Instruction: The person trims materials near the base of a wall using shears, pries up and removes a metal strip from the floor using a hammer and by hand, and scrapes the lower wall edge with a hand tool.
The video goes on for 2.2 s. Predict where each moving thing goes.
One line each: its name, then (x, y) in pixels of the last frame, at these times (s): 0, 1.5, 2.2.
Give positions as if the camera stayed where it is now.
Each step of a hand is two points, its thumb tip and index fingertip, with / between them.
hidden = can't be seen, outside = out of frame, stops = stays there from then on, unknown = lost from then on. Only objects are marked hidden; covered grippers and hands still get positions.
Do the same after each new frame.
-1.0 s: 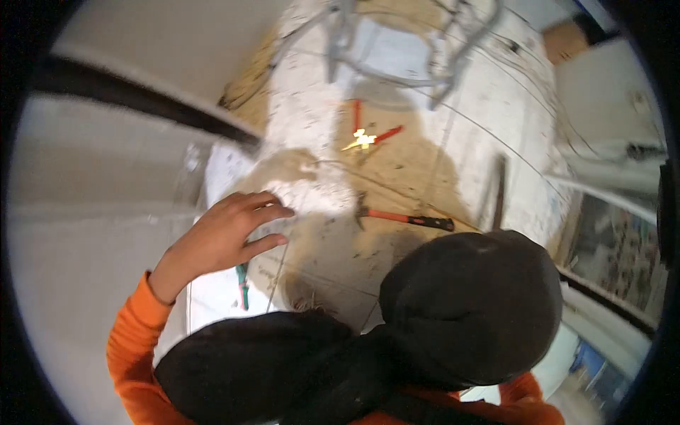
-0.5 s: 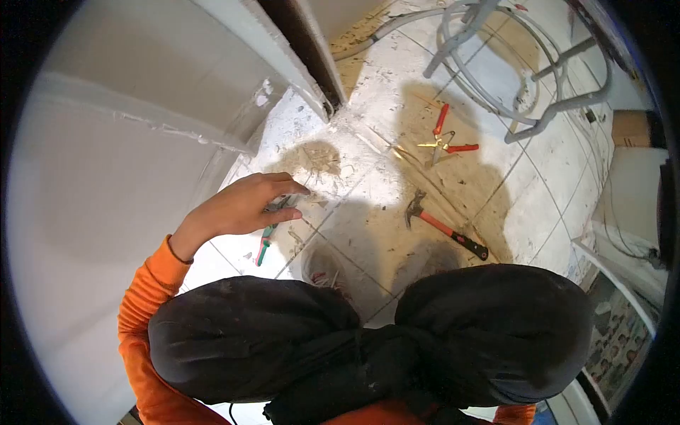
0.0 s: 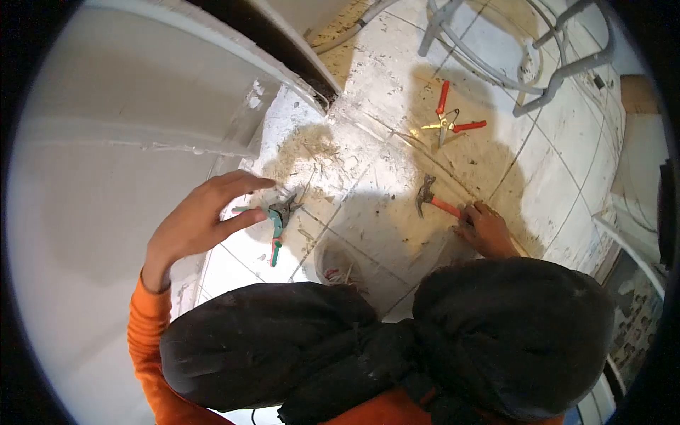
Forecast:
claw hammer with orange and black handle: (454, 211) (363, 112) (351, 106)
left hand: (266, 216)/(270, 187) (236, 321)/(216, 265) (227, 325)/(209, 270)
right hand: (460, 228)/(466, 212) (375, 119)/(377, 119) (364, 113)/(364, 109)

